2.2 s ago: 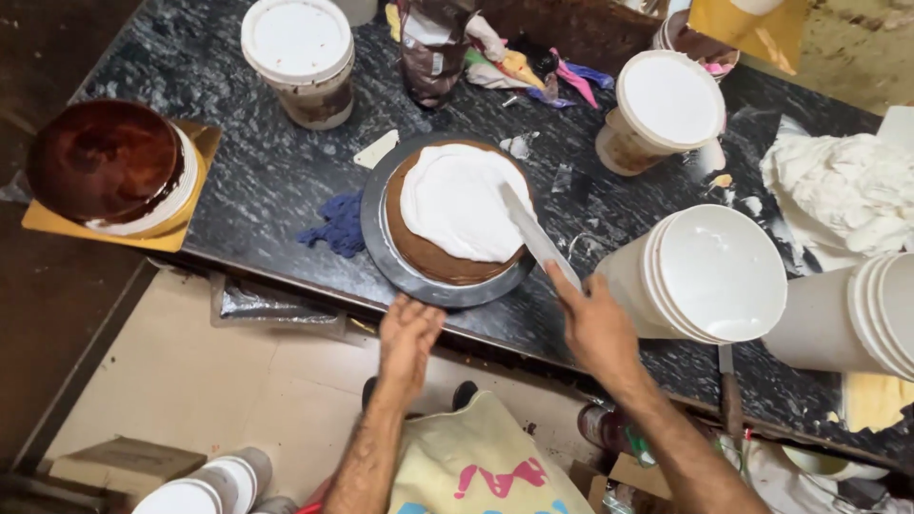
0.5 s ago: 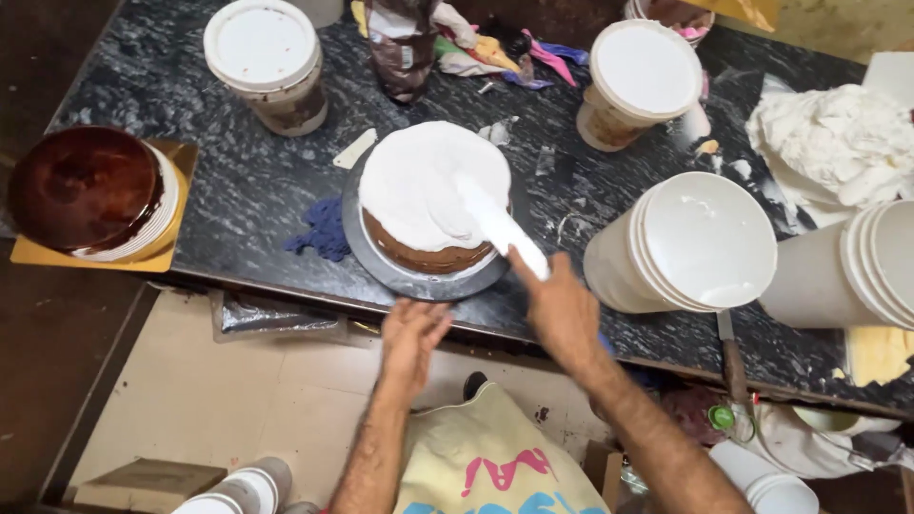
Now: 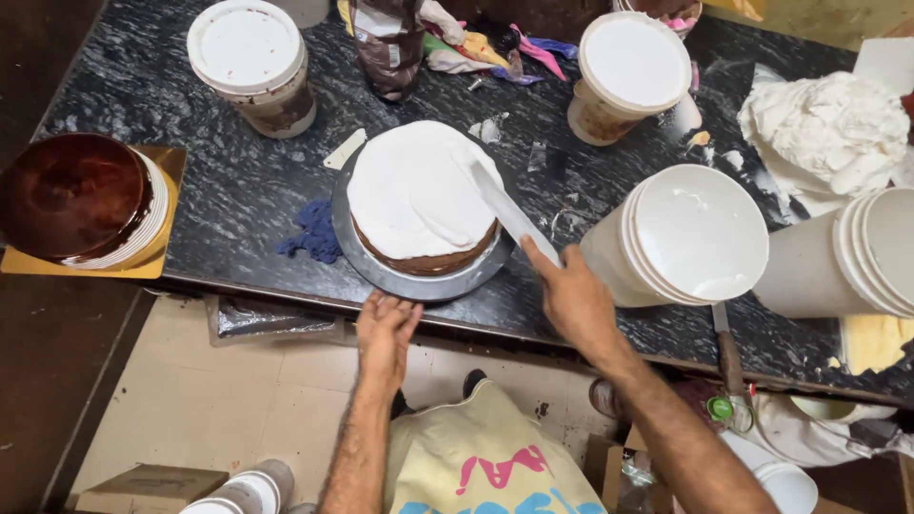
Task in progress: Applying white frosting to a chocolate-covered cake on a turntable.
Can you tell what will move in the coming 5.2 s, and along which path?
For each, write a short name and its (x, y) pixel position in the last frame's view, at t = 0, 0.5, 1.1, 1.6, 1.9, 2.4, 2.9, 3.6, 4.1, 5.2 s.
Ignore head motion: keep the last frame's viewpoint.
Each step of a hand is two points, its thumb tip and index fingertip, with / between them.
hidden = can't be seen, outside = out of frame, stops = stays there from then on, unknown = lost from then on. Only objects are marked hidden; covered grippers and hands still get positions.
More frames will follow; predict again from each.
palette knife with blue handle: (523, 231) (514, 239) (460, 254) (467, 250) (500, 221) (504, 229) (520, 216) (445, 222) (440, 200) (430, 227)
left hand: (412, 311)/(398, 288) (402, 308)/(384, 284) (433, 317)/(417, 294) (457, 328)/(435, 300) (383, 315)/(370, 287) (433, 331)/(420, 299) (364, 291)/(352, 265) (432, 308)/(425, 287) (343, 278)/(340, 270) (321, 287)/(287, 257)
right hand: (547, 285)/(520, 243) (536, 297)/(518, 256) (499, 308)/(478, 265) (496, 316)/(483, 271) (534, 283)/(504, 240) (535, 293)/(514, 252) (540, 286)/(522, 245) (484, 275)/(463, 234) (484, 240)/(459, 210) (483, 261)/(451, 235)

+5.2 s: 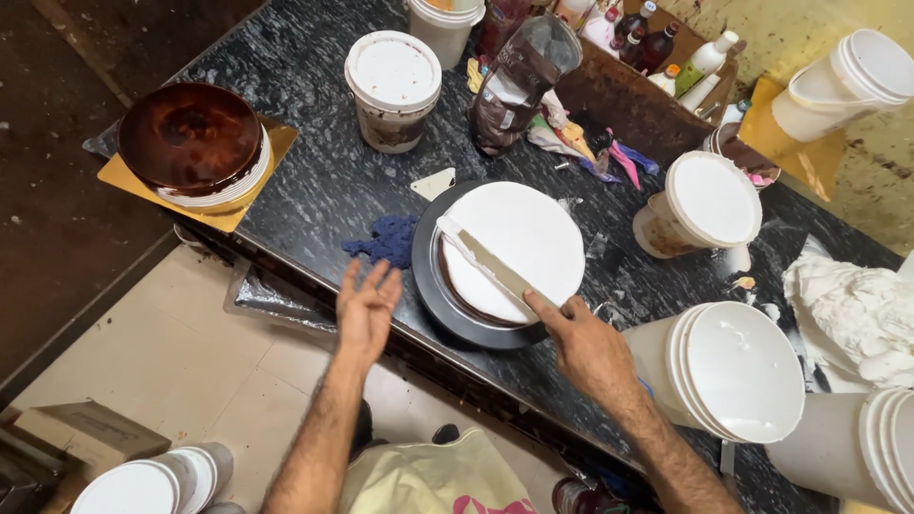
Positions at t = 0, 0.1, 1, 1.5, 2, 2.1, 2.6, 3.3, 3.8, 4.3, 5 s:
palette knife with blue handle: (510, 280) (511, 280) (748, 369) (844, 498) (628, 482) (661, 427) (671, 452) (694, 458) (631, 431) (591, 426) (575, 450)
chocolate cake with white frosting: (510, 254) (509, 254) (498, 238) stops
white frosting bucket: (717, 371) (717, 371) (717, 371) (723, 387) (678, 379) (648, 366) (652, 373) (646, 373) (636, 370) (639, 378) (646, 384)
left hand: (384, 297)/(359, 259) (404, 319)/(390, 278) (505, 382)/(507, 366) (754, 391)/(719, 352) (645, 409)/(630, 377) (617, 407)/(605, 369) (617, 389)/(611, 359) (612, 398)/(606, 370) (597, 403)/(591, 372) (598, 416)/(590, 383) (602, 430)/(594, 397)
right hand: (549, 328)/(527, 294) (550, 329)/(528, 294) (757, 458)/(768, 409) outside/(845, 498) (638, 479)/(650, 441) (658, 474)/(667, 430) (662, 451)/(660, 411) (686, 442)/(698, 410) (636, 475)/(638, 440) (593, 461)/(603, 423) (575, 467)/(586, 432)

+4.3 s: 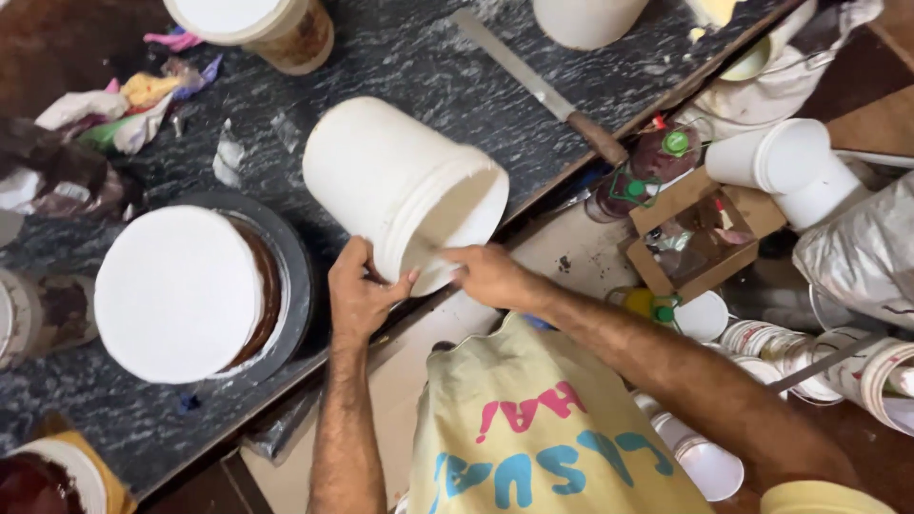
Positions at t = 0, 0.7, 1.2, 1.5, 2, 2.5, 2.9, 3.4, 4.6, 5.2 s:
palette knife with blue handle: (446, 256) (458, 286) (464, 213) (563, 258) (521, 233) (587, 227) (579, 274) (615, 47) (45, 351) (113, 355)
round grey cake turntable: (217, 293) (217, 293) (217, 293) (217, 293) (217, 293) (217, 293) (217, 293) (217, 293) (208, 279) (194, 298)
chocolate cake with white frosting: (184, 294) (184, 294) (184, 294) (184, 294) (184, 294) (184, 294) (184, 294) (184, 294) (178, 273) (170, 294)
white frosting bucket: (406, 193) (415, 188) (390, 152) (394, 143) (401, 138) (444, 131) (442, 119) (436, 97) stops
left hand: (412, 270)/(371, 268) (427, 272)/(385, 272) (395, 208)/(376, 228) (391, 196)/(370, 219) (386, 192)/(371, 203) (444, 202)/(398, 206) (453, 179)/(409, 190) (331, 284)/(315, 264) (256, 362)/(246, 332) (232, 378)/(219, 356)
right hand: (476, 273)/(452, 237) (470, 296)/(449, 263) (514, 272)/(471, 230) (652, 319)/(600, 277) (555, 256)/(549, 268) (657, 249)/(585, 226) (640, 298)/(612, 272) (690, 68)/(654, 51) outside/(13, 353) (22, 361)/(65, 360)

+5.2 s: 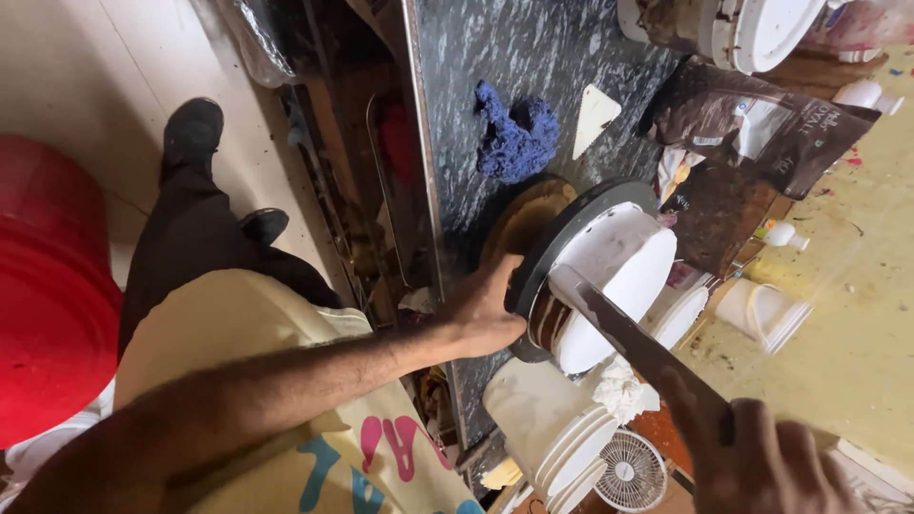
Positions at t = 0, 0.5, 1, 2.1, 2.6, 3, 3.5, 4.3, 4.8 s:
palette knife with blue handle: (643, 354) (645, 372) (809, 368) (473, 493) (473, 511) outside outside (702, 381) (646, 324)
white frosting bucket: (551, 433) (551, 433) (551, 433) (563, 456) (565, 451) (549, 455) (572, 429) (577, 411) (577, 411)
left hand: (512, 321)/(514, 258) (518, 304)/(529, 243) (489, 298)/(495, 269) (566, 500)/(571, 477) (575, 506)/(575, 484) outside/(561, 495) (601, 475)/(584, 459) (537, 317)/(528, 280) (549, 275)/(540, 245)
right hand: (723, 419)/(683, 368) (720, 435)/(672, 382) (802, 448)/(820, 432) (471, 508)/(473, 489) outside outside outside (734, 463)/(732, 410) (724, 387)/(684, 329)

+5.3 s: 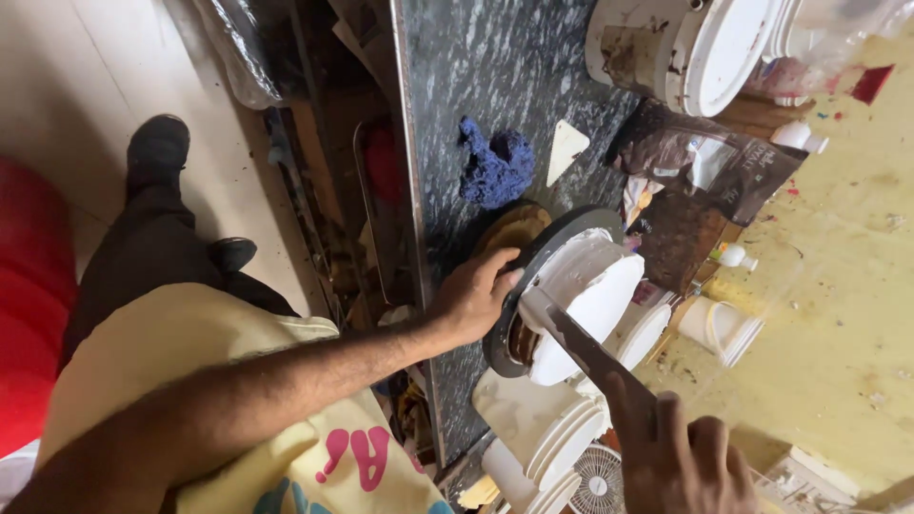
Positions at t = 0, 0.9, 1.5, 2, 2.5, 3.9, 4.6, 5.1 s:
palette knife with blue handle: (588, 354) (629, 337) (623, 350) (743, 336) hidden outside outside (546, 513)
round grey cake turntable: (548, 290) (556, 293) (556, 292) (572, 302) (551, 315) stops
chocolate cake with white frosting: (577, 307) (583, 308) (587, 307) (591, 314) (591, 334) stops
white frosting bucket: (543, 428) (543, 428) (543, 428) (543, 428) (543, 428) (538, 468) (545, 460) (542, 446)
left hand: (517, 279)/(514, 254) (521, 285)/(515, 274) (517, 292)/(509, 278) (527, 283)/(515, 274) (514, 436)/(495, 423) outside/(545, 497) (561, 498)/(550, 478) (499, 419)/(507, 386)
right hand: (637, 419)/(624, 366) (689, 397)/(641, 344) (675, 402)/(644, 350) (751, 429)/(750, 390) unknown

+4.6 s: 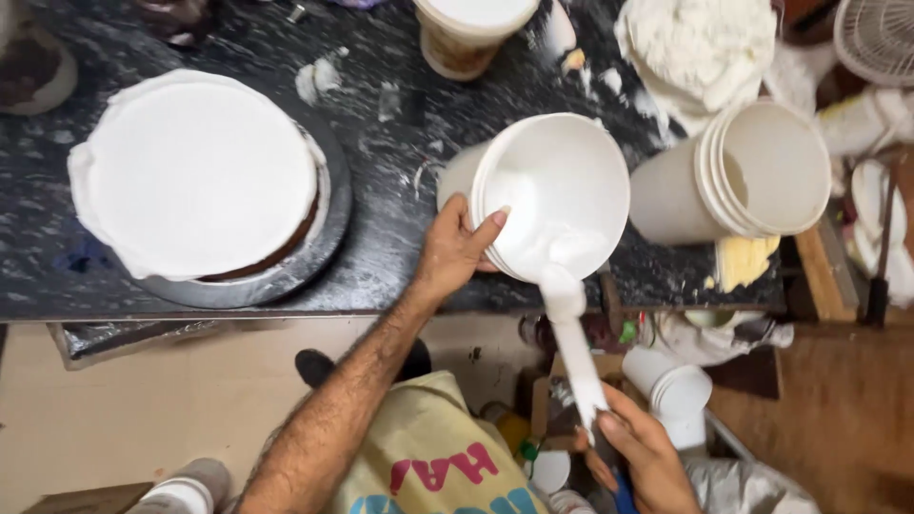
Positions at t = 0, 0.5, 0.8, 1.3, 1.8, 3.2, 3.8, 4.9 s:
palette knife with blue handle: (586, 385) (616, 224) (222, 136) (30, 229) (34, 239) (62, 159) outside (575, 337)
round grey cake turntable: (231, 200) (226, 199) (183, 194) (115, 228) (78, 239) (15, 257) (33, 220) (270, 200)
chocolate cake with white frosting: (197, 178) (198, 173) (164, 180) (118, 196) (112, 196) (141, 176) (144, 168) (240, 176)
white frosting bucket: (537, 198) (522, 196) (522, 196) (522, 196) (522, 196) (522, 196) (522, 196) (563, 235)
left hand: (511, 226)/(485, 230) (298, 304)/(293, 273) (220, 288)/(219, 265) (154, 273)/(149, 259) (125, 265)/(131, 249) (119, 254)/(142, 248) (154, 261)/(170, 252) (556, 306)/(573, 238)
right hand: (605, 419)/(582, 385) (648, 259)/(633, 227) (288, 154)/(235, 116) outside outside outside/(35, 147) outside (607, 378)/(588, 342)

